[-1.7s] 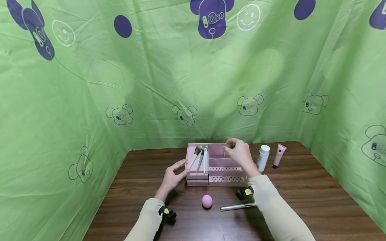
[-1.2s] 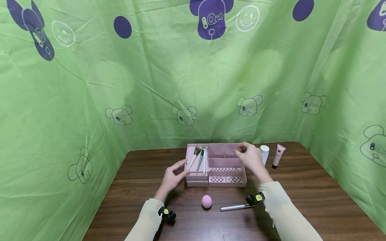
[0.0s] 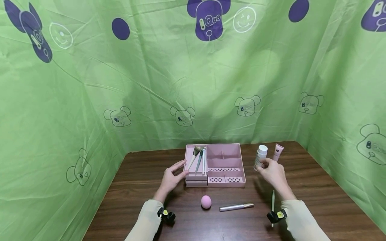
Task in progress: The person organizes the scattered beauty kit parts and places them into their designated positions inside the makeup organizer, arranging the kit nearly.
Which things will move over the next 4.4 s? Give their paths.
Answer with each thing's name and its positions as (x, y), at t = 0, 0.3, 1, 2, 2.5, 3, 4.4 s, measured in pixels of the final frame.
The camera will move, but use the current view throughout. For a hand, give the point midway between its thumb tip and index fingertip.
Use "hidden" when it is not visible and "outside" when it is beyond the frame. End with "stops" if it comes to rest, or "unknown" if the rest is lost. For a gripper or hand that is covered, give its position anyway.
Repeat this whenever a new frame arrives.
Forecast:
pale green slim makeup brush: (273, 204) (273, 204) (273, 204) (273, 204) (275, 207) (275, 207) (249, 180)
right hand: (259, 165) (263, 169) (267, 176) (268, 186) (273, 188) (274, 193) (247, 163)

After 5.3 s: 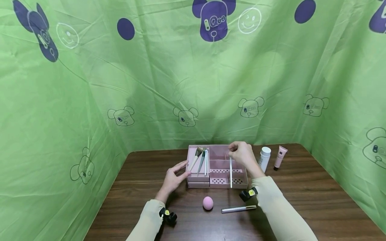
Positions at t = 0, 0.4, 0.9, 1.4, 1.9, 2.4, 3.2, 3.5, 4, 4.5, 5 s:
pale green slim makeup brush: (231, 169) (225, 166) (215, 162) (210, 160) (201, 160) (198, 162) stops
right hand: (229, 151) (222, 149) (212, 145) (208, 143) (203, 142) (203, 143) (205, 145) (207, 146) (215, 151) (221, 158) (227, 165)

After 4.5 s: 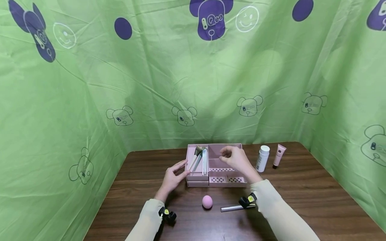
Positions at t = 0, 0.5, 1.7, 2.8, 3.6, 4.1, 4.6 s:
right hand: (219, 157) (225, 164) (233, 182) (231, 193) (230, 201) (233, 209) (234, 215)

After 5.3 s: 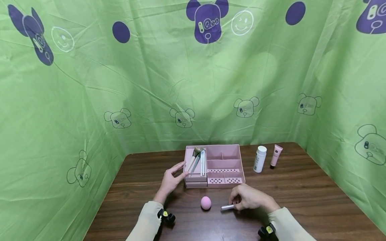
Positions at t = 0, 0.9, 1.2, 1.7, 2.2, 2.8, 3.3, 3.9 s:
silver cosmetic pen: (237, 206) (235, 189) (234, 185) (230, 176) (228, 171) (226, 167) (225, 166) (223, 170)
right hand: (233, 208) (231, 191) (230, 186) (226, 177) (224, 172) (222, 168) stops

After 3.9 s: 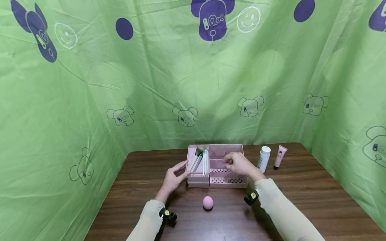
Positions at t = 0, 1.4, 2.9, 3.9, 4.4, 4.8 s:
pink makeup sponge: (208, 202) (208, 202) (208, 202) (208, 203) (214, 192) (218, 181)
right hand: (224, 166) (221, 173) (208, 196) (206, 204) (212, 192) (217, 181)

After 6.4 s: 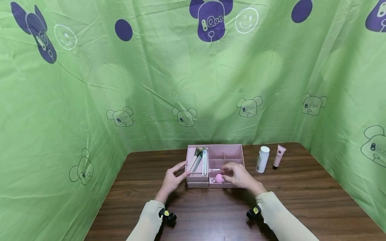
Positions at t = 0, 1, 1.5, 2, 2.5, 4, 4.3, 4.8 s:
right hand: (221, 174) (234, 157) (244, 148) (259, 140) (270, 138) (281, 149) (281, 151) (281, 152)

